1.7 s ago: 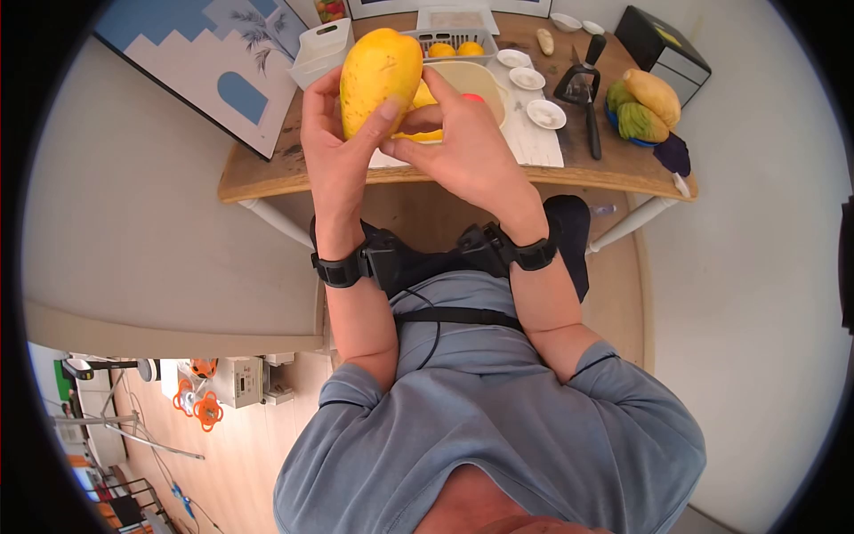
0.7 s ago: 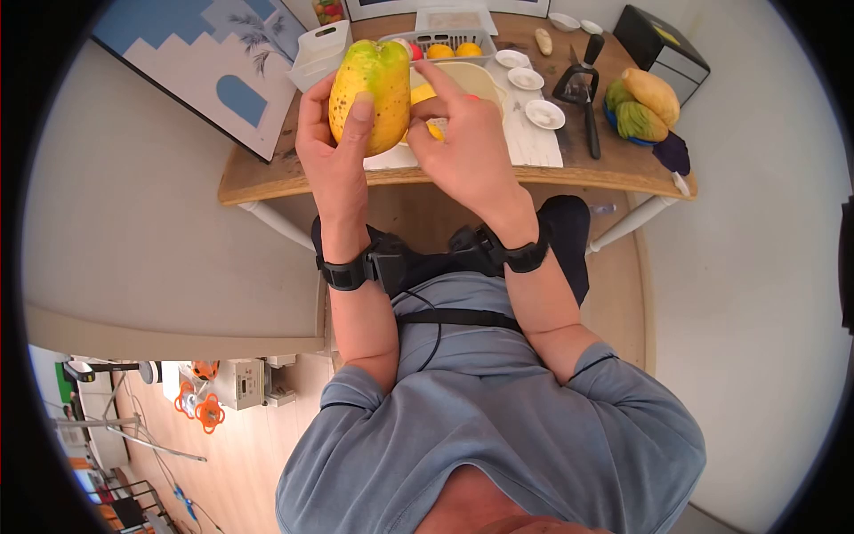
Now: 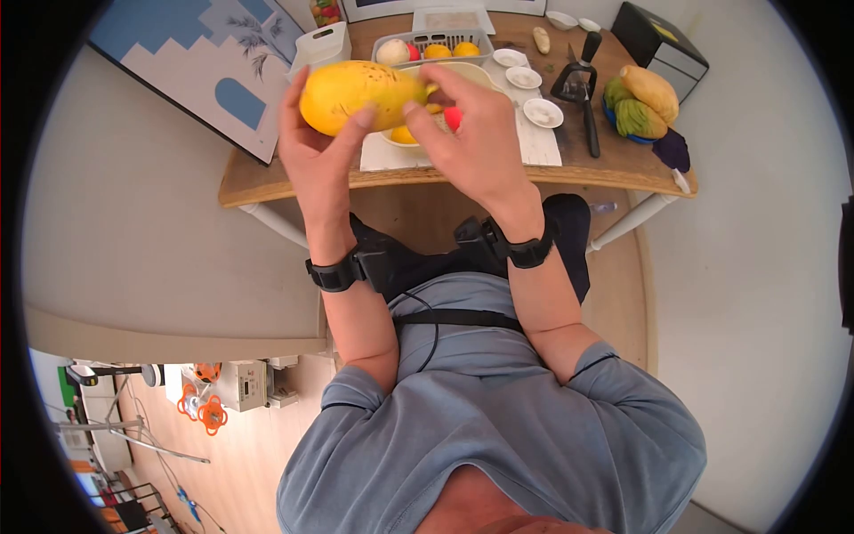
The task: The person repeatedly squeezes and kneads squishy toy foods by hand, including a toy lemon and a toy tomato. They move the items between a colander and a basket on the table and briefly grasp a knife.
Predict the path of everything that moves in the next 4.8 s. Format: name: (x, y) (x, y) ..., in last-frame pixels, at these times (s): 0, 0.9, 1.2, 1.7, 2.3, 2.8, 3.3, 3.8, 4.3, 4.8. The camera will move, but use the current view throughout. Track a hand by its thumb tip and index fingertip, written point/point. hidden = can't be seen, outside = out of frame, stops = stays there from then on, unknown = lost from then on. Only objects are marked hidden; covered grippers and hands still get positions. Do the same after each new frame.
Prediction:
yellow-green speckled papaya: (363, 97) (380, 95) (371, 81) (402, 110) (370, 106) (384, 109) (379, 110) (429, 93) (394, 136) (443, 114)
left hand: (382, 108)/(321, 67) (389, 105)/(341, 61) (399, 109)/(342, 53) (420, 145)/(380, 65) (349, 109)/(331, 74) (370, 99)/(346, 91) (320, 96)/(390, 95) (435, 105)/(403, 77) (341, 96)/(406, 92) (457, 121)/(423, 99)
right hand: (419, 109)/(431, 66) (418, 87)/(447, 64) (415, 87)/(405, 115) (421, 81)/(439, 83) (400, 99)/(398, 96) (422, 95)/(416, 114) (351, 117)/(374, 47) (474, 67)/(434, 60) (382, 85)/(369, 77) (471, 64)/(459, 69)

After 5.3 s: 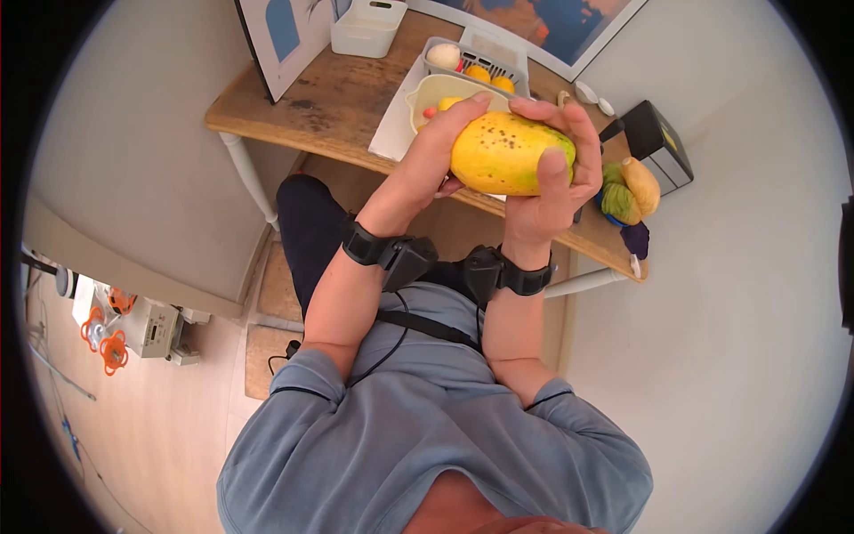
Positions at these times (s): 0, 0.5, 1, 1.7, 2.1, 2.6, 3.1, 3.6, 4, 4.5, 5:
yellow-green speckled papaya: (512, 154) (530, 147) (512, 153) (502, 136) (518, 140) (528, 124) (533, 146) (520, 153) (518, 153) (514, 155) (506, 123)
left hand: (474, 87)/(494, 129) (533, 179)/(524, 107) (490, 101)/(503, 151) (534, 159)/(500, 89) (540, 201)/(529, 82) (471, 84)/(506, 82) (524, 134)/(508, 134) (510, 198)/(514, 121) (503, 198)/(503, 127) (505, 192)/(515, 114) (524, 164)/(497, 87)
right hand: (551, 140)/(559, 106) (599, 129)/(574, 122) (563, 131)/(562, 108) (545, 117)/(527, 83) (568, 111)/(537, 88) (614, 145)/(576, 102) (597, 134)/(575, 115) (569, 117)/(551, 109) (532, 116)/(529, 111) (532, 121)/(527, 117) (515, 113)/(530, 81)

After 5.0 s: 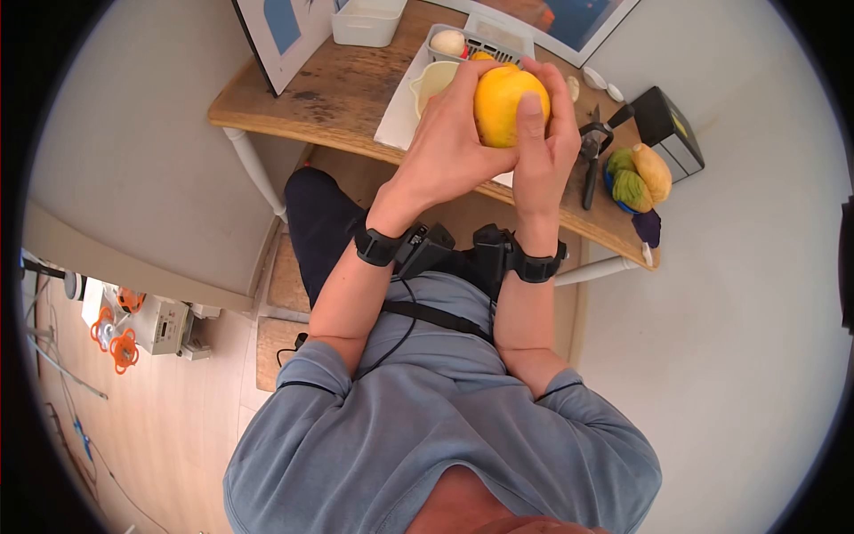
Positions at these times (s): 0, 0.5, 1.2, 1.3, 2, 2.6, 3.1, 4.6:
yellow-green speckled papaya: (511, 107) (535, 126) (534, 167) (537, 157) (541, 157) (502, 91) (511, 123) (500, 92)
left hand: (531, 149)/(501, 71) (547, 148)/(508, 92) (527, 215)/(527, 140) (533, 207)/(527, 130) (536, 194)/(530, 128) (475, 70)/(505, 78) (468, 63)/(480, 56) (446, 55)/(501, 71)
right hand: (520, 96)/(536, 63) (624, 127)/(581, 113) (585, 109)/(551, 118) (588, 111)/(553, 113) (559, 129)/(555, 109) (464, 143)/(547, 60) (517, 138)/(528, 88) (446, 141)/(510, 67)

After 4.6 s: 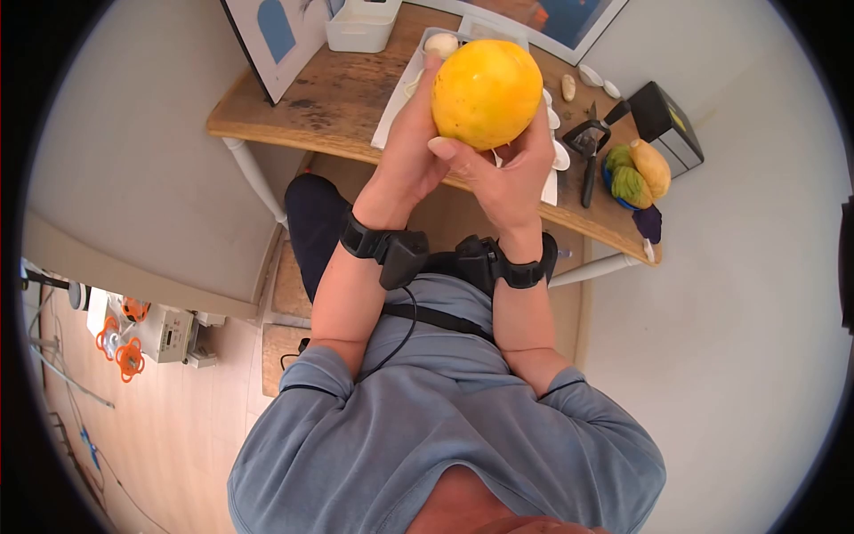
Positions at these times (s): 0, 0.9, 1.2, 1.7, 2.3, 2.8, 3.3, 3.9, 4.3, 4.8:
yellow-green speckled papaya: (487, 93) (521, 117) (535, 103) (464, 126) (523, 109) (474, 114) (555, 135) (567, 136) (520, 119) (467, 105)
left hand: (432, 60)/(488, 73) (460, 77)/(493, 74) (456, 75)/(498, 83) (467, 81)/(482, 63) (479, 115)/(506, 120) (461, 74)/(474, 80) (506, 103)/(526, 101) (497, 101)/(520, 161) (486, 99)/(506, 98) (383, 49)/(436, 58)
right hand: (434, 145)/(497, 68) (520, 138)/(589, 84) (457, 133)/(557, 70) (437, 163)/(471, 78) (501, 131)/(576, 78) (445, 133)/(486, 72) (617, 153)/(647, 114) (533, 134)/(613, 92) (472, 134)/(529, 78) (433, 144)/(495, 70)

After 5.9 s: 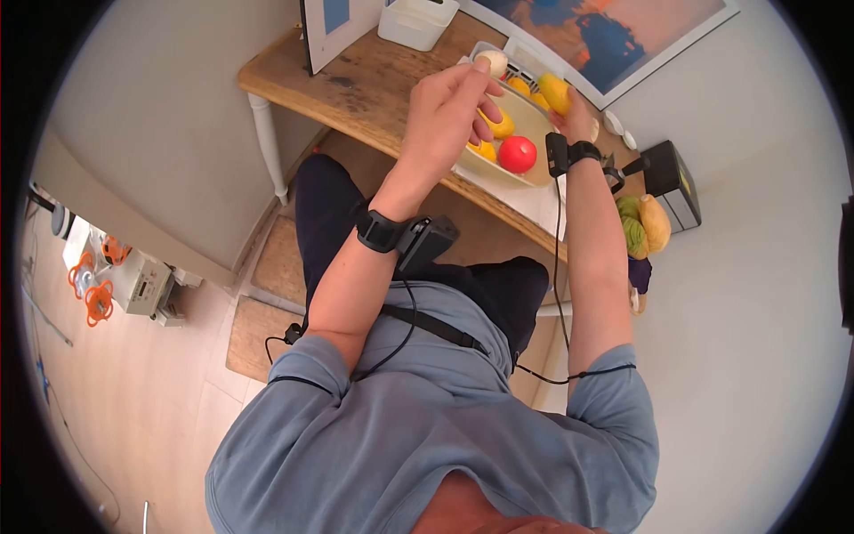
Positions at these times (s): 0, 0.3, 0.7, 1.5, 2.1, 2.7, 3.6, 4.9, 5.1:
glossy yellow toy mango: (483, 150) (483, 150) (483, 150) (535, 89) (531, 128) (553, 150) (551, 154) (551, 146) (536, 134)
left hand: (483, 64)/(500, 95) (484, 65)/(501, 99) (492, 69)/(506, 102) (516, 81)/(511, 86) (512, 79)/(520, 96) (563, 142)/(561, 124) (565, 160)/(557, 128) (560, 148)/(550, 125) (518, 91)/(530, 103)
right hand: (571, 86)/(562, 93) (578, 97)/(575, 103) (520, 99)/(516, 104) (527, 109)/(543, 69) (502, 140)/(553, 101) (599, 147)/(577, 140) (590, 152)/(574, 141) (593, 152)/(582, 139) (550, 142)/(580, 122)

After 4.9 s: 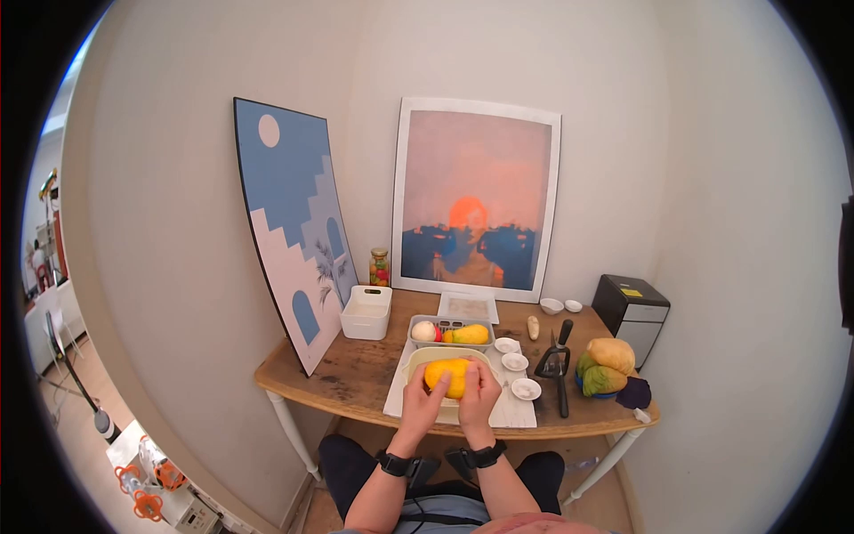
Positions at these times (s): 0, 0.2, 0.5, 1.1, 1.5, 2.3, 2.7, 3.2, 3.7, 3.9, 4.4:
glossy yellow toy mango: (450, 378) (431, 378) (423, 381) (454, 382) (445, 383) (425, 371) (446, 388) (438, 380) (439, 386) (443, 397) (467, 389)
left hand: (450, 377)/(443, 366) (407, 360)/(424, 360) (388, 358)/(414, 360) (446, 373)/(450, 369) (438, 370)/(439, 367) (413, 362)/(418, 349) (437, 373)/(444, 366) (421, 367)/(434, 361) (433, 376)/(441, 358) (441, 385)/(452, 368) (461, 383)/(465, 372)
right hand: (473, 366)/(467, 362) (431, 380)/(444, 359) (429, 389)/(436, 374) (449, 381)/(458, 359) (471, 368)/(469, 365) (446, 377)/(450, 369) (448, 375)/(455, 361) (453, 381)/(460, 375) (445, 379)/(442, 354) (448, 379)/(441, 359) (479, 368)/(481, 369)

